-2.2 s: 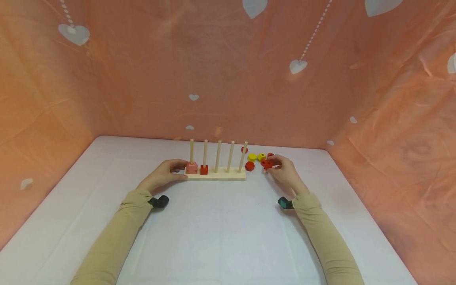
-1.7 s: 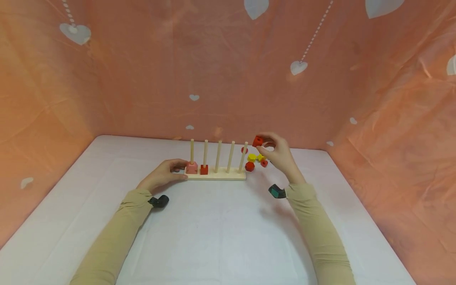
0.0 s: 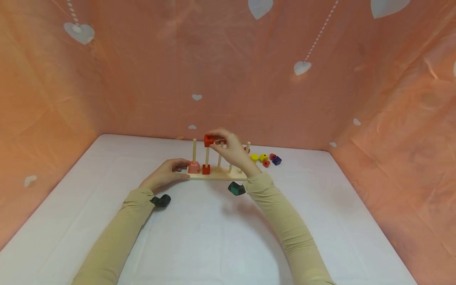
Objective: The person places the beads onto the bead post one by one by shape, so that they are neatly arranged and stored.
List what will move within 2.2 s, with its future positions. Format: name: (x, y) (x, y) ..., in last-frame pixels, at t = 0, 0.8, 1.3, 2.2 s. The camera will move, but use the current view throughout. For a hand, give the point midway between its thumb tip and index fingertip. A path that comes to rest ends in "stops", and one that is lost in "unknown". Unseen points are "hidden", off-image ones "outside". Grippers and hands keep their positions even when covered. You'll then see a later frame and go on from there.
red cube bead: (209, 141) (208, 152) (207, 160) (206, 164)
right hand: (205, 139) (209, 146) (207, 158) (212, 163)

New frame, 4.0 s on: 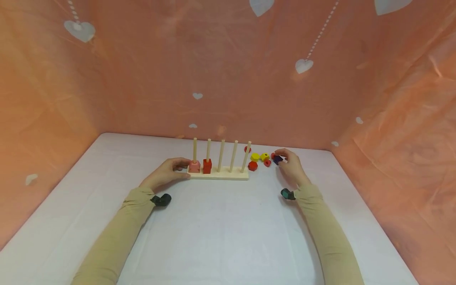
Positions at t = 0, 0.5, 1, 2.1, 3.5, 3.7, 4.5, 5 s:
purple cube bead: (278, 160) (278, 162) (278, 162) (256, 129) (209, 136) (209, 140) (208, 147) (207, 156)
right hand: (275, 157) (274, 160) (274, 161) (254, 130) (206, 136) (206, 140) (207, 146) (206, 155)

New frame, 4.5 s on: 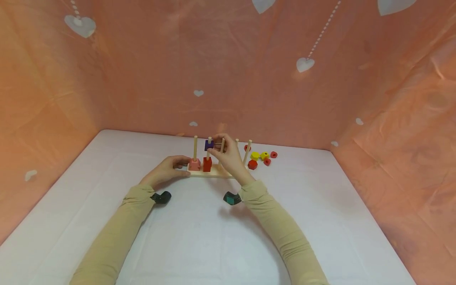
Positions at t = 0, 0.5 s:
purple cube bead: (209, 145) (207, 155)
right hand: (207, 144) (206, 154)

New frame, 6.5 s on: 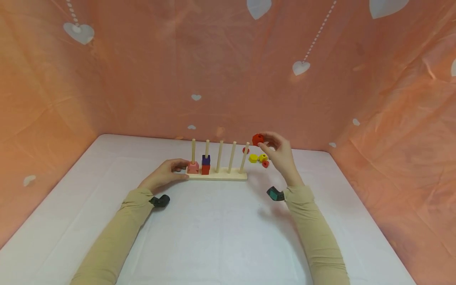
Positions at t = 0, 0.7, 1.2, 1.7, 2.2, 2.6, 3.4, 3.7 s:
red hexagonal bead: (258, 139) (229, 136) (221, 137) (222, 138) (221, 146) (220, 150) (218, 168) (218, 169)
right hand: (257, 139) (229, 135) (220, 136) (221, 137) (219, 144) (220, 146) (219, 165) (220, 167)

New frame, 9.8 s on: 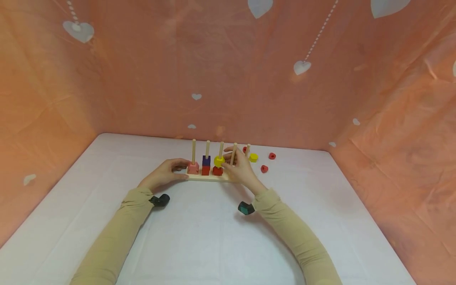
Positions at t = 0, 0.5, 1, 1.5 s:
right hand: (220, 158) (226, 164) (261, 168) (263, 166)

